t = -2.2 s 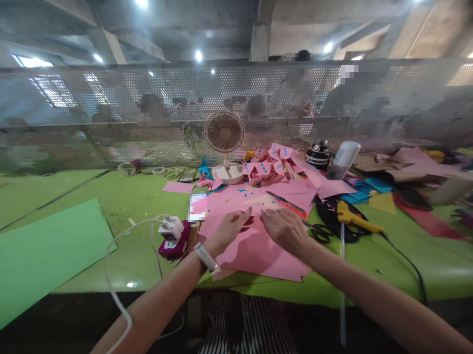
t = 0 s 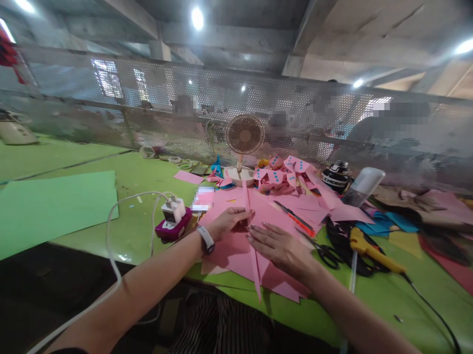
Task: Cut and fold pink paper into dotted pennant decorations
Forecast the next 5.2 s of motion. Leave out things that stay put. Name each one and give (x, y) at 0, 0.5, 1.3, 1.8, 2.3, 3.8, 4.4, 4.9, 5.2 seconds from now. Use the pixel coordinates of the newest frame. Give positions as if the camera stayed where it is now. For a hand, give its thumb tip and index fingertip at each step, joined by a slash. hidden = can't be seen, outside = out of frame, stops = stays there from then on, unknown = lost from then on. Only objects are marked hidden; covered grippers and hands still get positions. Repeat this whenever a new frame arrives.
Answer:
folded pink paper sheet: (256, 222) (259, 219) (264, 218) (266, 215) (269, 215) (264, 200) stops
left hand: (255, 213)/(252, 219) (257, 213)/(253, 219) (259, 216)/(255, 222) (263, 229)/(259, 224) (268, 238)/(275, 230) (262, 212)/(265, 210) (261, 211)/(259, 215) stops
right hand: (268, 246)/(248, 241) (264, 246)/(249, 241) (268, 244)/(249, 239) (268, 240)/(255, 234) (271, 216)/(274, 216) (277, 211)/(276, 215) (283, 206)/(280, 214) (286, 205)/(280, 212) (294, 201)/(281, 216)

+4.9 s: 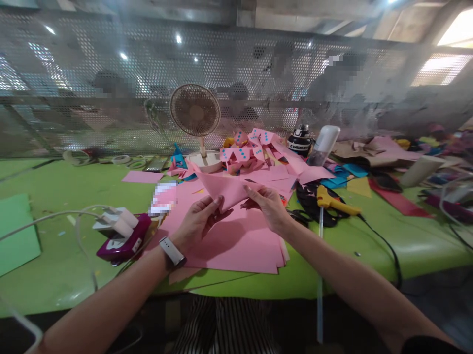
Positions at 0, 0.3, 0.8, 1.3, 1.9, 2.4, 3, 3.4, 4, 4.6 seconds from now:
folded pink paper sheet: (225, 188) (226, 190) (226, 194) (228, 193) (226, 195) (217, 192) (221, 193) (216, 193) (219, 191) (220, 188)
left hand: (221, 201)/(220, 205) (222, 202)/(221, 205) (224, 204)/(222, 211) (226, 207)/(229, 210) (234, 215)/(234, 221) (227, 208)/(229, 215) (230, 211)/(231, 218) (223, 210)/(223, 217) (225, 211)/(229, 214) (207, 195)/(218, 202)
right hand: (247, 187)/(244, 195) (255, 180)/(246, 199) (236, 204)/(238, 214) (235, 206)/(239, 217) (235, 205)/(240, 215) (251, 186)/(249, 199) (245, 197)/(248, 203) (259, 180)/(255, 192) (239, 204)/(240, 210) (242, 204)/(242, 205)

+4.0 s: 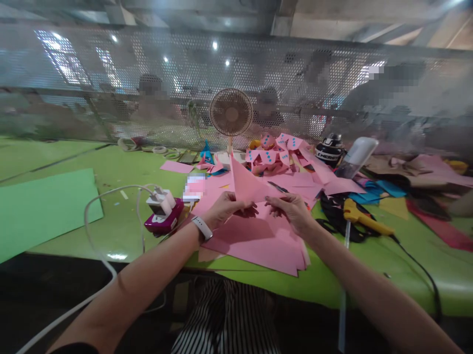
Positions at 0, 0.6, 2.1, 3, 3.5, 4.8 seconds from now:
black-handled scissors: (322, 225) (322, 225) (322, 225) (319, 218) (316, 221) (270, 184)
left hand: (254, 204)/(255, 208) (239, 188)/(247, 196) (237, 189)/(238, 190) (238, 187)/(237, 187) (239, 190)/(238, 190) (254, 202)/(258, 209)
right hand: (267, 200)/(267, 206) (271, 200)/(269, 201) (293, 182)/(291, 183) (331, 227)/(330, 224) (323, 229)/(324, 225) (266, 195)/(277, 185)

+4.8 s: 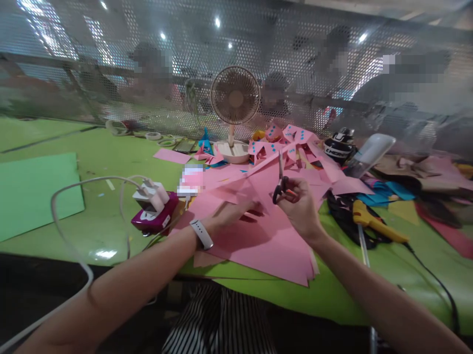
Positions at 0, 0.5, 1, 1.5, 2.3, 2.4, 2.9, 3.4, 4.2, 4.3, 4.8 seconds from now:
folded pink paper sheet: (255, 185) (227, 168) (231, 174) (231, 173) (230, 173) (230, 172) (230, 172) stops
black-handled scissors: (281, 182) (270, 206) (266, 211) (266, 211) stops
left hand: (260, 201)/(263, 210) (236, 181)/(239, 186) stops
right hand: (274, 194)/(286, 184) (269, 215)/(274, 218) (264, 219)/(273, 224) (264, 216)/(271, 224) (264, 217)/(270, 223) (264, 217)/(270, 223) (264, 217)/(271, 223) (263, 216)/(272, 224) stops

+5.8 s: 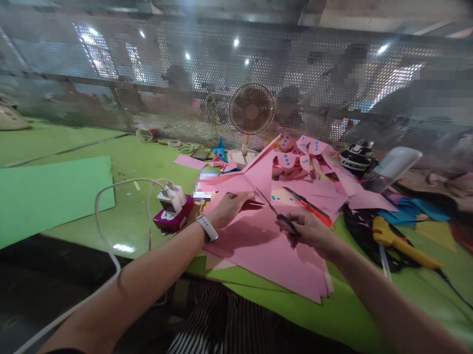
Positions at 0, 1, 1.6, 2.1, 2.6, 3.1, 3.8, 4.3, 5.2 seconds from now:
folded pink paper sheet: (250, 180) (254, 183) (259, 187) (260, 186) (262, 189) (262, 190) (263, 191) (241, 182) (261, 187)
black-handled scissors: (277, 214) (277, 214) (278, 213) (277, 213) (277, 212) (278, 212) (279, 212) (282, 208) (324, 237)
left hand: (256, 194)/(256, 201) (261, 198)/(257, 206) (264, 203)/(263, 214) (264, 202)/(263, 214) (261, 209)/(267, 211) (261, 211)/(270, 213) (262, 211)/(270, 214) (249, 191)/(250, 199) (266, 202)/(267, 210)
right hand: (276, 221)/(285, 231) (277, 222)/(284, 230) (276, 219)/(283, 229) (276, 221)/(283, 228) (276, 220)/(285, 229) (277, 221)/(283, 228) (276, 221)/(283, 226) (283, 216)/(285, 222) (327, 218)/(318, 202)

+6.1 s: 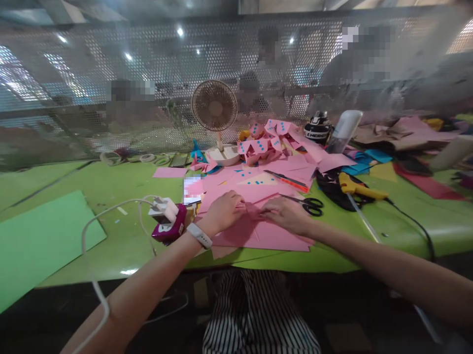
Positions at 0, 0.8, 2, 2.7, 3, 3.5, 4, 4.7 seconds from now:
folded pink paper sheet: (250, 210) (244, 210) (242, 205) stops
left hand: (243, 209)/(246, 205) (242, 205)/(245, 207) (259, 237)/(254, 213) stops
right hand: (261, 215)/(260, 219) (256, 207)/(254, 203) (255, 206)/(253, 202) (254, 204)/(254, 200) (256, 204)/(255, 200) (255, 204)/(253, 200) (255, 204)/(253, 200) (259, 208)/(260, 198)

